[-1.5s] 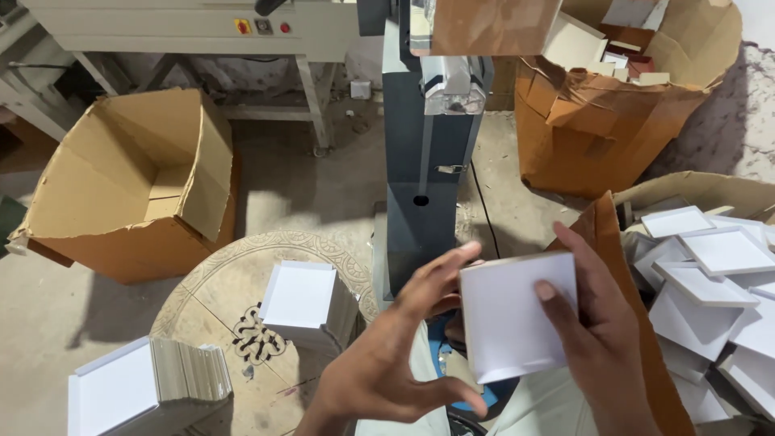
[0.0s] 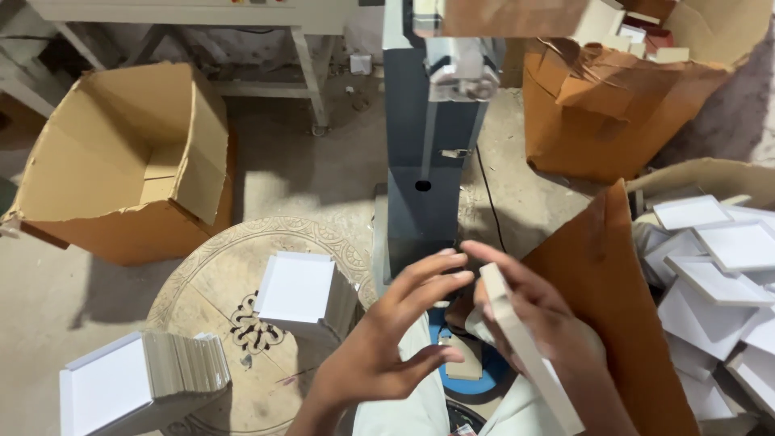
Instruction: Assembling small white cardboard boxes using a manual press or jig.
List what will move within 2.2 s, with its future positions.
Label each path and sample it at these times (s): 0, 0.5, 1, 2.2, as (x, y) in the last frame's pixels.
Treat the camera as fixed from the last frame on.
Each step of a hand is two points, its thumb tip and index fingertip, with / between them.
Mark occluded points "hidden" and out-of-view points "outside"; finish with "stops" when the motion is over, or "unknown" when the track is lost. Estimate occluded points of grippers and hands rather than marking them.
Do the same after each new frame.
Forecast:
shallow white cardboard box tray: (528, 348) (472, 148) (466, 115) (523, 300)
left hand: (452, 344)/(454, 268) (421, 159)/(422, 130) (414, 97)/(415, 73) (454, 375)/(424, 198)
right hand: (498, 294)/(477, 249) (522, 175)/(512, 143) (517, 118)/(523, 109) (551, 376)/(597, 261)

